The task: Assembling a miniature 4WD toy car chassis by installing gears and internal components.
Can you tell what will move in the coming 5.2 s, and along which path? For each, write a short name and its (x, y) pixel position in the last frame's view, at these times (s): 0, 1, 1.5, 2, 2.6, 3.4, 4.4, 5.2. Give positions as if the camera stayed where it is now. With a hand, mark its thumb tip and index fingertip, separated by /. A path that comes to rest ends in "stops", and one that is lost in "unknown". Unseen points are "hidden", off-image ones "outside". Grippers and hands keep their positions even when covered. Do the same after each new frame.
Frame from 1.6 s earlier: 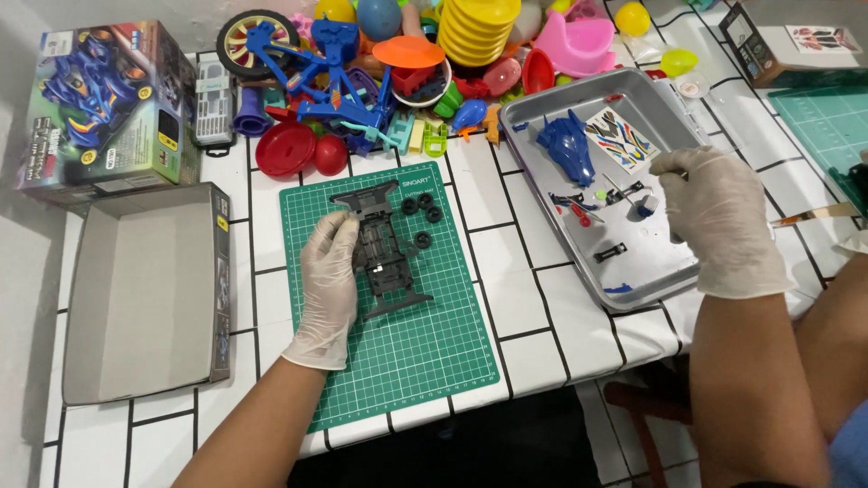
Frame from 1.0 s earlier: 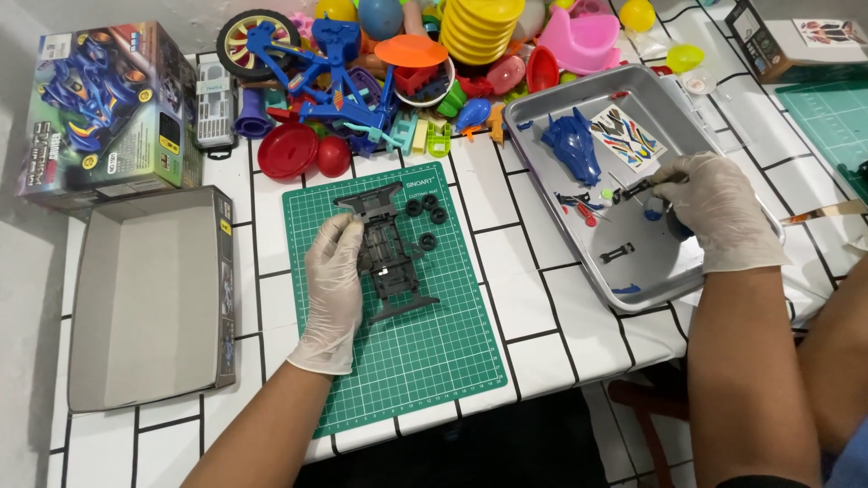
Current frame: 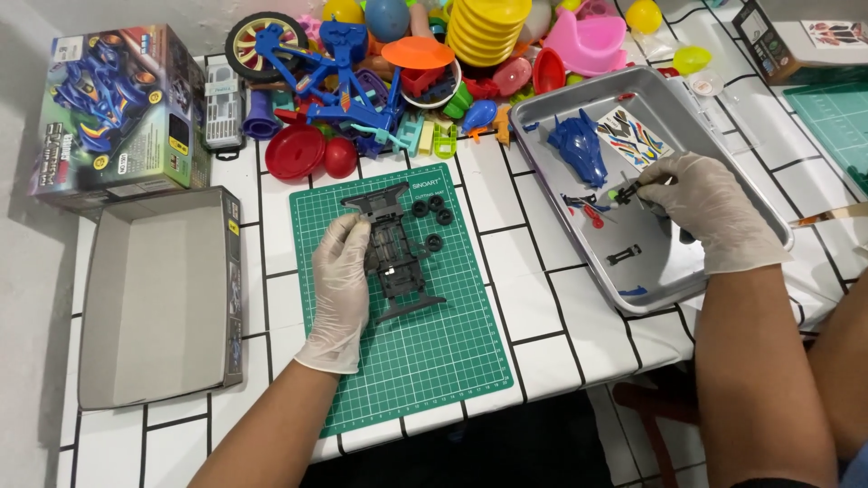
black toy car chassis: (393, 252) (392, 252) (392, 253) (373, 235) stops
small metal contact clip: hidden hidden (618, 167) (424, 208) (415, 231) (419, 207) (410, 221) (385, 256)
left hand: (365, 225)/(373, 219) (364, 224)/(372, 220) (363, 225)/(371, 224) (345, 202)/(349, 204) (349, 208)/(353, 209) (350, 210)/(355, 212) stops
right hand: (646, 194)/(639, 189) (631, 193)/(626, 201) (627, 154)/(626, 163) (430, 195)/(420, 199) (416, 231)/(413, 213) (432, 223)/(425, 208) (408, 237)/(412, 216) (392, 262)/(389, 257)

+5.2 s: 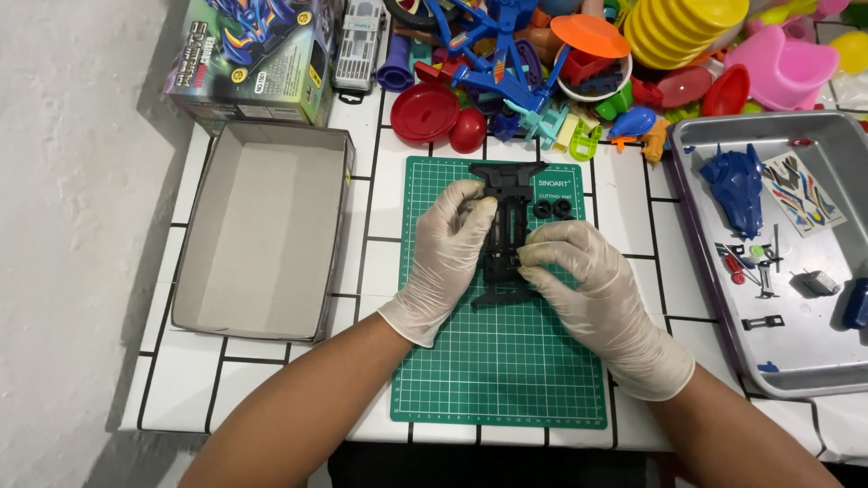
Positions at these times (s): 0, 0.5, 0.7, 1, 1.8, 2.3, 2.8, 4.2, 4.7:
right hand: (520, 265)/(521, 260) (520, 262)/(519, 257) (519, 261)/(518, 256) (518, 262)/(514, 258) (513, 271)/(507, 257) (504, 289)/(505, 252) (496, 294)/(496, 261) (498, 310)/(516, 225) (502, 313)/(503, 229)

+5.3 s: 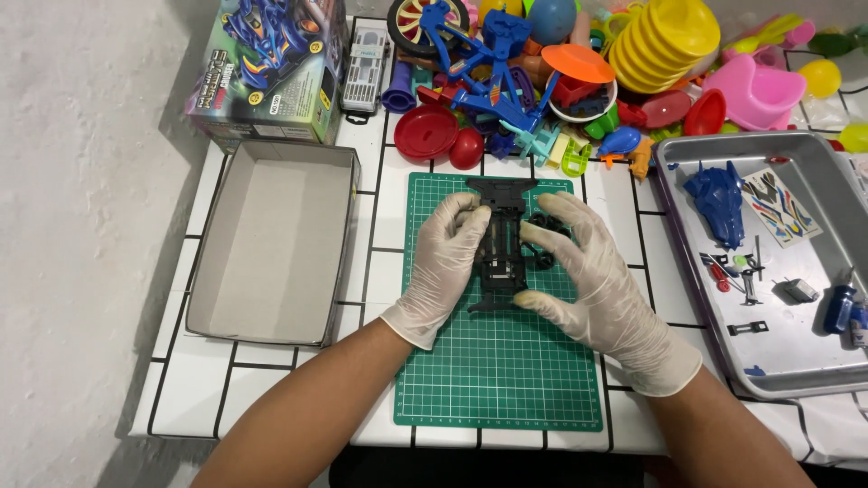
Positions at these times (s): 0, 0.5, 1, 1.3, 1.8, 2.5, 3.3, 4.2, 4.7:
black toy car chassis: (502, 245) (509, 256) (510, 256) (509, 258) (510, 262) (510, 264) (508, 258) stops
left hand: (491, 210)/(492, 211) (500, 219)/(499, 221) (506, 224)/(502, 217) (502, 225)/(502, 223) (510, 228)/(508, 225) (508, 229)/(504, 223) (501, 224)/(497, 218) (490, 221)/(491, 212) (494, 220)/(494, 211)
right hand: (510, 304)/(516, 227) (505, 300)/(511, 226) (502, 302)/(515, 224) (508, 295)/(523, 218) (536, 255)/(537, 207) (575, 229)/(579, 181) (596, 203)/(597, 205) (855, 323)/(867, 318) (844, 336)/(853, 326)

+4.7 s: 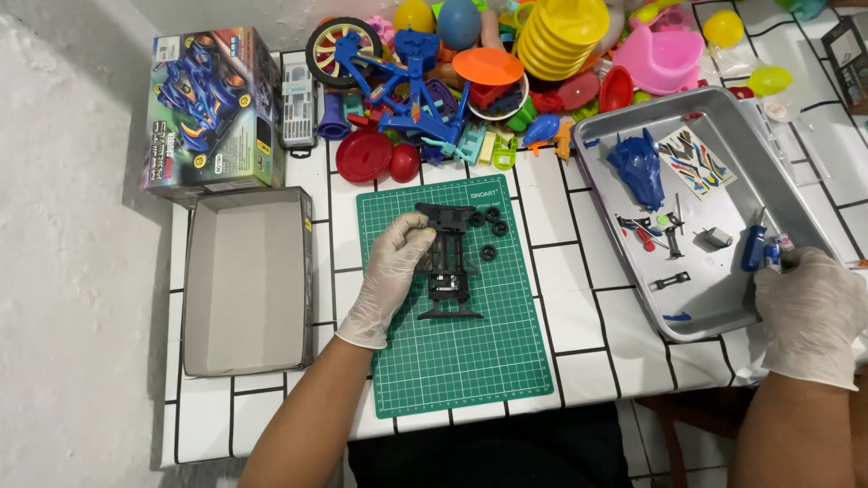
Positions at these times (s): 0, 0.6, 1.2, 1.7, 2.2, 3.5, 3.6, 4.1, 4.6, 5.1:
black toy car chassis: (446, 262) (455, 261) (461, 264) (454, 268) (444, 272) (417, 288) (416, 289) (409, 302) (420, 303) (420, 303)
small silver motor with blue end cap: (715, 239) (715, 239) (715, 239) hidden hidden hidden hidden hidden (494, 267) (485, 265)
left hand: (432, 234)/(432, 224) (433, 235)/(434, 227) (439, 235)/(439, 229) (436, 238)/(436, 233) (432, 244)/(433, 242) (418, 259)/(413, 240) (416, 260)/(412, 240) (414, 250)/(408, 229) (442, 256)/(444, 237) (459, 266)/(473, 257)
right hand: (769, 272)/(778, 260) (757, 252)/(748, 237) (713, 241)/(707, 219) (696, 240)/(686, 221) (666, 229)/(662, 232) (495, 296)/(496, 292) (493, 296)/(494, 291) (494, 292)/(486, 280) (486, 284)/(470, 258) (458, 262)/(451, 249)

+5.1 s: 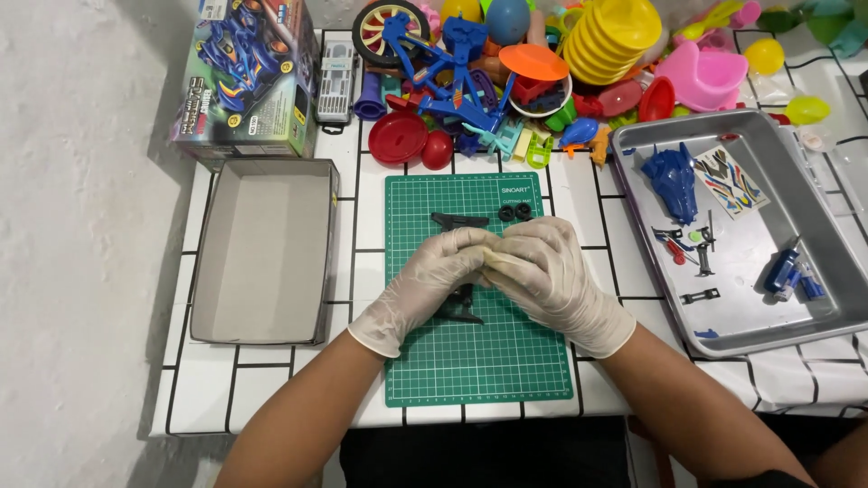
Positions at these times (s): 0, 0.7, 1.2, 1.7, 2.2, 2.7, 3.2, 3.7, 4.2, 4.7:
small silver motor with blue end cap: (513, 256) (503, 250) (518, 249) (510, 250) (512, 262) (506, 271) stops
left hand: (489, 253)/(504, 244) (505, 262)/(498, 214) (514, 275)/(515, 223) (511, 267)/(512, 228) (512, 277)/(513, 239) (506, 285)/(510, 248) (507, 286)/(513, 248) (507, 289)/(513, 248) (503, 287)/(500, 266) (508, 286)/(502, 269)
right hand: (494, 243)/(489, 228) (500, 270)/(499, 223) (501, 264)/(510, 236) (502, 265)/(500, 241) (504, 269)/(501, 256) (504, 263)/(503, 266) (505, 265)/(502, 265) (507, 269)/(500, 264) (504, 270)/(502, 266) (502, 268)/(505, 272)

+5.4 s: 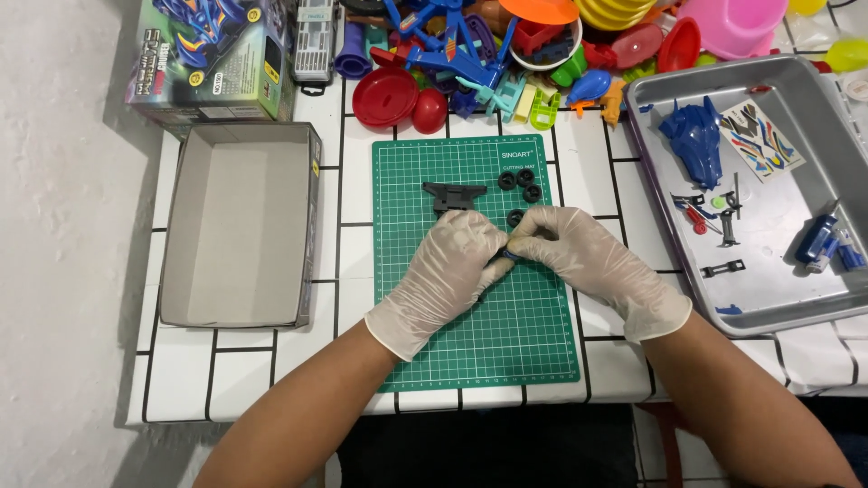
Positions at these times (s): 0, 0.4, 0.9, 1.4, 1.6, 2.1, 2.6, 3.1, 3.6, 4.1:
small silver motor with blue end cap: (507, 253) (507, 255) (507, 253) (494, 212) (497, 219) (499, 222) (509, 256) stops
left hand: (511, 259)/(501, 248) (511, 261)/(500, 250) (510, 259)/(501, 248) (503, 214)/(508, 206) (497, 219)/(508, 218) (507, 227)/(507, 227) (512, 268)/(505, 247) (510, 266)/(499, 256) (514, 261)/(498, 257) (517, 268)/(500, 257)
right hand: (500, 245)/(510, 253) (499, 248)/(509, 255) (500, 244)/(509, 254) (501, 246)/(526, 203) (505, 238)/(527, 218) (501, 240)/(518, 219) (520, 221)/(519, 229) (502, 254)/(509, 259) (502, 253)/(510, 263) (502, 253)/(505, 257)

